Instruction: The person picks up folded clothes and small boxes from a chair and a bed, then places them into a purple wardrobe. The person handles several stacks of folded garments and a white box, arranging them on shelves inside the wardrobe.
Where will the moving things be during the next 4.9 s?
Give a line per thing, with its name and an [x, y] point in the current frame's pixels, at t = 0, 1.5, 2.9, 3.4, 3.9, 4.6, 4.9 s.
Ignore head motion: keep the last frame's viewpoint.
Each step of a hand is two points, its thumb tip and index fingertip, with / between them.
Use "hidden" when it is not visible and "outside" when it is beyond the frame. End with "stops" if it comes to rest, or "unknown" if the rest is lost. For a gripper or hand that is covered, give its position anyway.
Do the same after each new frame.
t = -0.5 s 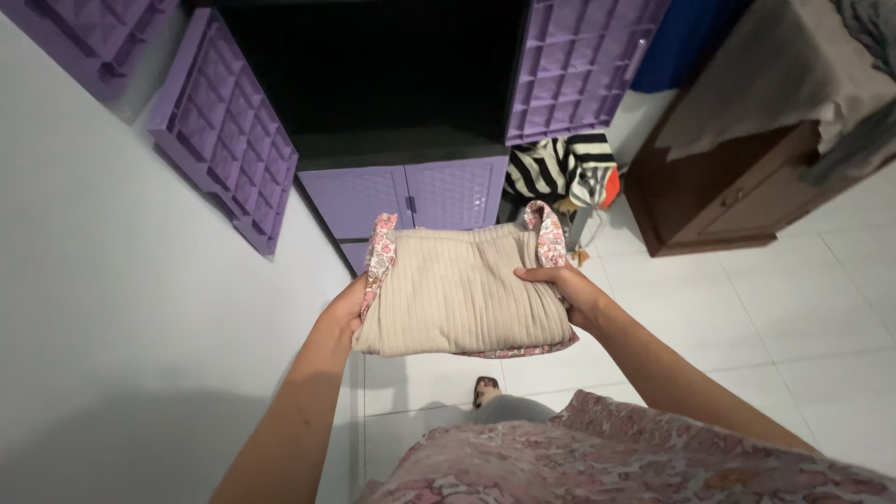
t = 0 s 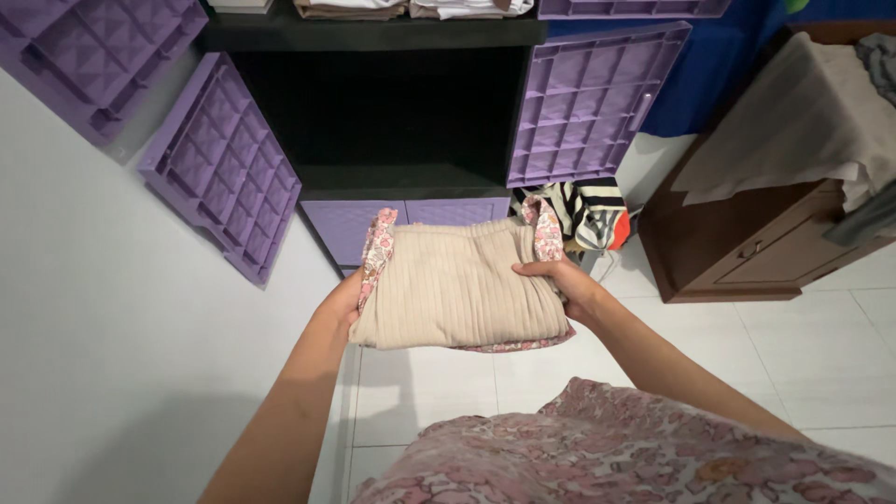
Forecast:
stack of folded beige and pink floral clothes: [459, 281] [441, 174] [450, 173] [461, 146] [467, 111] [467, 111] [467, 131]
left hand: [387, 249]/[410, 262] [431, 107]/[433, 92] [429, 188]/[412, 152] [443, 160]/[443, 158] [448, 118]/[447, 105] [451, 149]/[456, 127] [441, 190]/[449, 163]
right hand: [517, 268]/[511, 259] [445, 159]/[451, 162] [456, 175]/[450, 181] [471, 150]/[459, 146] [477, 119]/[470, 116] [469, 161]/[473, 149] [465, 210]/[475, 182]

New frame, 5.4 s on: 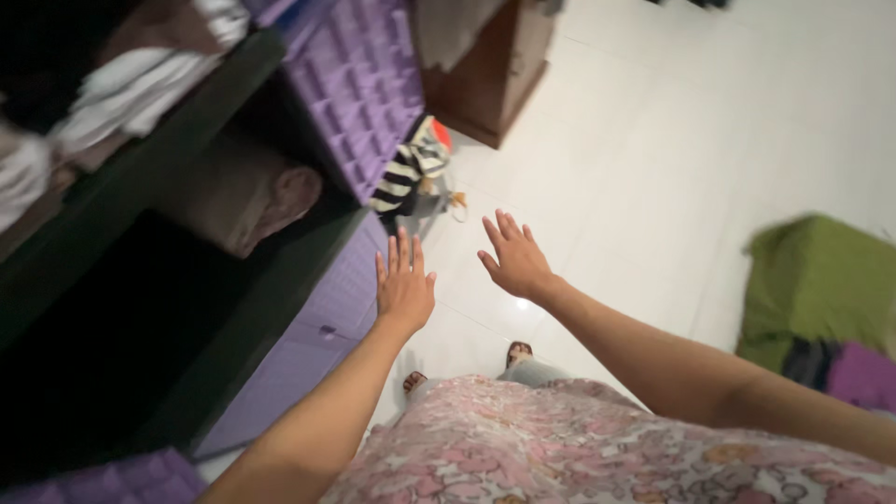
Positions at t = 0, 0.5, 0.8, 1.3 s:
left hand: [434, 277]/[414, 238] [583, 249]/[577, 194] [672, 246]/[676, 189] [782, 269]/[796, 209]
right hand: [481, 254]/[487, 219] [622, 252]/[657, 219] [730, 264]/[775, 237] [835, 305]/[894, 291]

